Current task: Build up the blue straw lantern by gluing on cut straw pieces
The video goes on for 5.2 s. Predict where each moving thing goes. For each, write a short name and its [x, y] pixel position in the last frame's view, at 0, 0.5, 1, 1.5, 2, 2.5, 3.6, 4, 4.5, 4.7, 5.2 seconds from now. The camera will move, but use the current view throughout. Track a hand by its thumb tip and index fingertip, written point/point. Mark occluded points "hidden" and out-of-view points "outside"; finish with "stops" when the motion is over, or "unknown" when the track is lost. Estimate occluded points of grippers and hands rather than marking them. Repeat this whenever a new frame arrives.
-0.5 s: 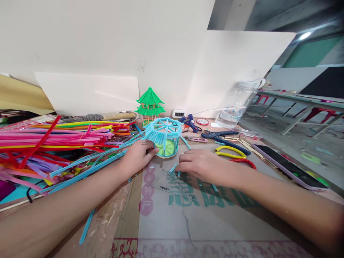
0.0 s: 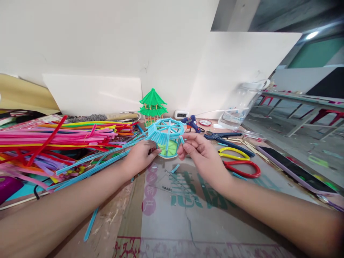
short blue straw piece: [182, 140] [181, 138] [176, 137] [174, 139] [173, 140] hidden hidden hidden hidden hidden hidden
left hand: [161, 149]/[156, 155] [162, 150]/[157, 156] [163, 151]/[157, 156] [163, 151]/[156, 157] [163, 151]/[156, 157] [162, 151]/[157, 156] [162, 151]/[157, 156] [161, 150]/[156, 156] [162, 151]/[157, 154] [161, 151]/[161, 150] [161, 151]/[160, 149]
right hand: [183, 142]/[183, 139] [181, 141]/[181, 148] [177, 140]/[179, 151] [175, 140]/[176, 151] [174, 141]/[176, 154] [179, 150]/[178, 133] [185, 150]/[185, 149] [177, 162]/[176, 165] [195, 131]/[190, 133] [192, 138]/[183, 136] [188, 143]/[187, 145]

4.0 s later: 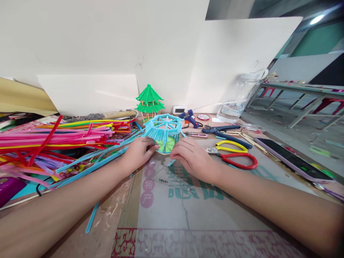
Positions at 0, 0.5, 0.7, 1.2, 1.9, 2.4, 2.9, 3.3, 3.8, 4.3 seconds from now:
left hand: [159, 146]/[154, 152] [159, 146]/[155, 150] [158, 147]/[158, 146] [158, 147]/[157, 145] [158, 147]/[153, 151] [158, 147]/[154, 149] [158, 147]/[152, 151] stops
right hand: [173, 156]/[173, 159] [189, 125]/[184, 127] [186, 132]/[178, 130] [183, 137]/[182, 139] [195, 123]/[198, 124] [193, 120]/[194, 121] [192, 125]/[191, 121] [204, 110]/[207, 117] [204, 118]/[201, 118] [185, 158]/[179, 148]

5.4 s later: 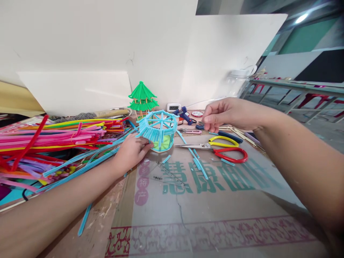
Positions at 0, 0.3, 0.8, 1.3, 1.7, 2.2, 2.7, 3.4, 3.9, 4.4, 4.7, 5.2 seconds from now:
right hand: [202, 123]/[206, 124] [215, 101]/[224, 111] [190, 134]/[193, 138] [183, 155]/[179, 151] [180, 153]/[180, 156] [192, 120]/[187, 128] [205, 121]/[204, 118] [228, 94]/[225, 93] [193, 134]/[188, 137] [183, 154]/[181, 155] [186, 136]/[190, 142] [207, 117]/[209, 120]

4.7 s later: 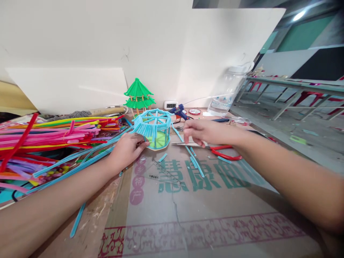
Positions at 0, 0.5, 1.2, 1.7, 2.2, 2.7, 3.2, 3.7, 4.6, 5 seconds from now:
blue straw lantern with green base: [154, 129] [154, 129] [147, 121] stops
left hand: [149, 143]/[144, 148] [150, 143]/[143, 149] [176, 171]/[185, 159] [155, 132]/[172, 142] [164, 141]/[161, 151] [159, 137]/[163, 144] [163, 139]/[166, 134] [155, 136]/[155, 150] [170, 158]/[162, 158] [163, 145]/[158, 160]
right hand: [182, 133]/[187, 140] [202, 114]/[205, 117] [176, 130]/[172, 133] [171, 140]/[161, 132] [174, 140]/[164, 125] [173, 134]/[168, 123] [171, 141]/[164, 130] [168, 143]/[161, 130] [166, 154]/[159, 159] [178, 127]/[181, 141]

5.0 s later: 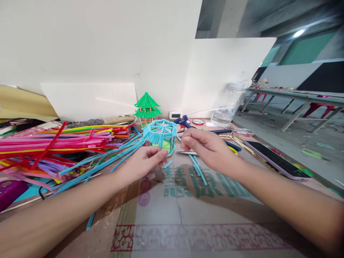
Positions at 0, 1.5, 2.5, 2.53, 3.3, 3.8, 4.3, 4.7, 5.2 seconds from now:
dark blue hot glue gun: [183, 121] [183, 121] [183, 121] [183, 121] [182, 120] [191, 108] [181, 130] [182, 135] [181, 137]
left hand: [170, 152]/[164, 165] [147, 149]/[146, 150] [153, 148]/[149, 152] stops
right hand: [183, 137]/[186, 149] [202, 129]/[203, 133] [195, 133]/[193, 125] [195, 132]/[194, 123] [185, 127]/[186, 123] [191, 116]/[190, 119] [188, 140]/[189, 141] [185, 143]/[186, 141] [182, 145]/[187, 146]

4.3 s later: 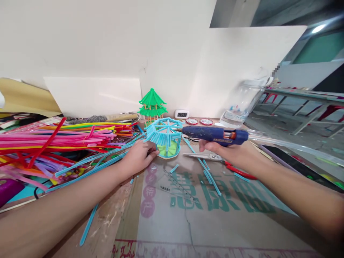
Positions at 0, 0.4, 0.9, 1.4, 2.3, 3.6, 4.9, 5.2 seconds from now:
dark blue hot glue gun: [214, 135] [209, 140] [205, 142] stops
right hand: [201, 144]/[202, 145] [197, 147]/[197, 144] [193, 149]/[197, 150] [193, 148]/[199, 150] [194, 147]/[195, 144] [195, 146]/[198, 146] [193, 148]/[194, 146] [195, 147]/[197, 144]

